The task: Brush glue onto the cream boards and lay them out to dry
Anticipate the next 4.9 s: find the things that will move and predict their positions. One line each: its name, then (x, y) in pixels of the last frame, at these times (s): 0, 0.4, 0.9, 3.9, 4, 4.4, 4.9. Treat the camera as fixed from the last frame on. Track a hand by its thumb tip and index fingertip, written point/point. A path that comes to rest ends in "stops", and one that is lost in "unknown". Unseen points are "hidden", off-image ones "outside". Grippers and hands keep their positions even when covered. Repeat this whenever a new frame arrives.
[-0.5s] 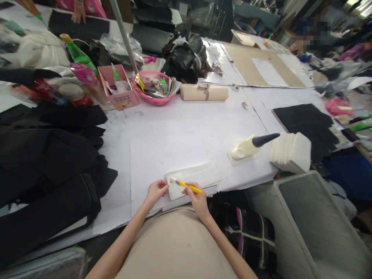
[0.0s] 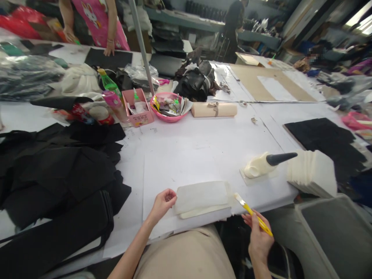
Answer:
yellow glue brush: (253, 215) (237, 205) (168, 183) (203, 194) (206, 194) (199, 199) (217, 196)
cream board: (202, 195) (188, 178) (182, 176) (164, 133) stops
left hand: (177, 196)/(175, 197) (168, 178)/(166, 179) (160, 180)/(158, 181) (143, 135)/(140, 133) unknown
right hand: (251, 212)/(252, 210) (237, 205)/(237, 201) (168, 186)/(164, 184) (204, 191)/(203, 190) (207, 194)/(207, 193) (201, 200)/(200, 197) (218, 197)/(217, 195)

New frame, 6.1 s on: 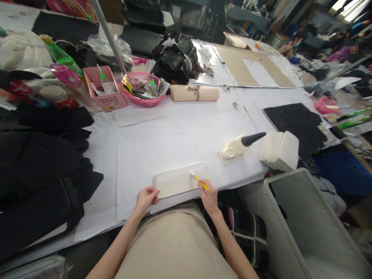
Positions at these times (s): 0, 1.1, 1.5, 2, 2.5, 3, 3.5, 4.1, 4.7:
yellow glue brush: (201, 182) (169, 200) (171, 198) (172, 192) (196, 188) (188, 195) (210, 194) (239, 157) (240, 165)
right hand: (200, 184)/(196, 181) (173, 203)/(171, 202) (174, 198)/(174, 197) (175, 192)/(175, 191) (197, 189)/(197, 188) (191, 198)/(188, 196) (209, 197)/(205, 194) (240, 158)/(235, 156) (239, 166)/(236, 164)

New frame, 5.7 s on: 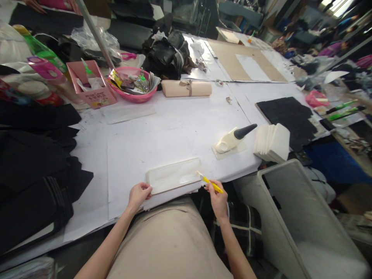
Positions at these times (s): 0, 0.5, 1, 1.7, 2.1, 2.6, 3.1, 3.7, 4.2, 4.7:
yellow glue brush: (210, 183) (206, 177) (200, 175) (192, 179) (198, 183) (209, 180) (198, 172) (180, 189) (195, 181) (199, 161)
cream board: (175, 176) (175, 176) (175, 176) (175, 176) (175, 176) (175, 176) (175, 176) (175, 176) (155, 165) (155, 166)
left hand: (151, 189)/(150, 189) (151, 189)/(151, 189) (151, 189)/(151, 189) (151, 189)/(151, 188) (151, 189)/(151, 188) (151, 189)/(151, 189) (150, 189)/(149, 189) (147, 189)/(147, 189) (126, 173)/(123, 175) (125, 175)/(123, 178)
right hand: (209, 184)/(208, 181) (206, 179)/(204, 177) (201, 177)/(200, 175) (190, 181)/(190, 179) (198, 185)/(197, 184) (206, 182)/(205, 180) (198, 176)/(197, 172) (180, 192)/(178, 189) (195, 183)/(196, 179) (192, 163)/(190, 161)

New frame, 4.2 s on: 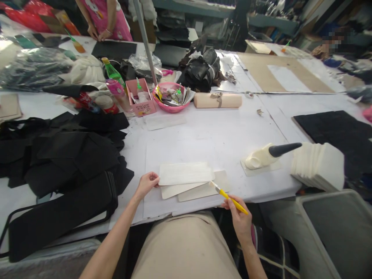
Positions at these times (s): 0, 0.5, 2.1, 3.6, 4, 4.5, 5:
yellow glue brush: (229, 198) (229, 176) (245, 193) (264, 172) (270, 173) (271, 184) (197, 189)
cream board: (185, 174) (185, 174) (168, 166) stops
cream board: (185, 188) (186, 189) (201, 190) (204, 188) stops
left hand: (162, 178)/(158, 179) (161, 180)/(158, 182) (144, 176)/(141, 175) (180, 193)/(175, 197) (180, 192)/(176, 197) stops
right hand: (230, 200)/(229, 196) (222, 177)/(219, 175) (231, 194)/(234, 190) (263, 171)/(258, 169) (272, 174)/(268, 171) (275, 184)/(272, 184) (202, 188)/(198, 187)

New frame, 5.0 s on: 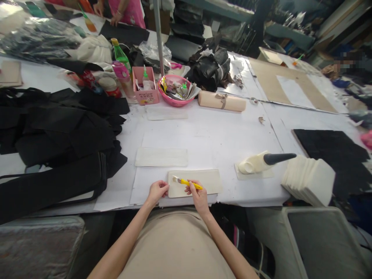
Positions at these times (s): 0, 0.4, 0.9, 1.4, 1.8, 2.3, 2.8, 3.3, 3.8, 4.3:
yellow glue brush: (187, 183) (186, 181) (228, 185) (199, 192) (182, 197) (224, 198) (206, 196) (199, 190) (257, 174) (254, 183)
right hand: (192, 182)/(188, 181) (190, 179)/(188, 179) (227, 185)/(226, 183) (203, 193)/(201, 191) (186, 196)/(183, 196) (226, 198)/(224, 196) (212, 196)/(209, 195) (204, 192)/(201, 190) (258, 175)/(254, 173) (254, 185)/(251, 182)

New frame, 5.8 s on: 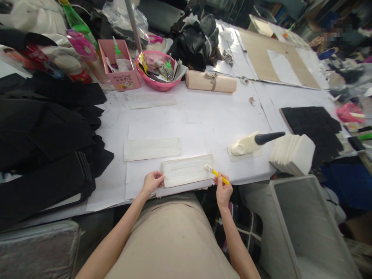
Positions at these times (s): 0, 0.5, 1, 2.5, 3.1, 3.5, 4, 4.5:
yellow glue brush: (217, 174) (188, 172) (215, 173) (211, 191) (205, 183) (181, 183) (214, 180) (206, 182)
right hand: (218, 175)/(217, 174) (195, 170)/(192, 170) (216, 176)/(214, 172) (211, 194)/(209, 190) (208, 185)/(205, 182) (182, 187)/(177, 183) (215, 185)/(212, 181) (209, 185)/(205, 181)

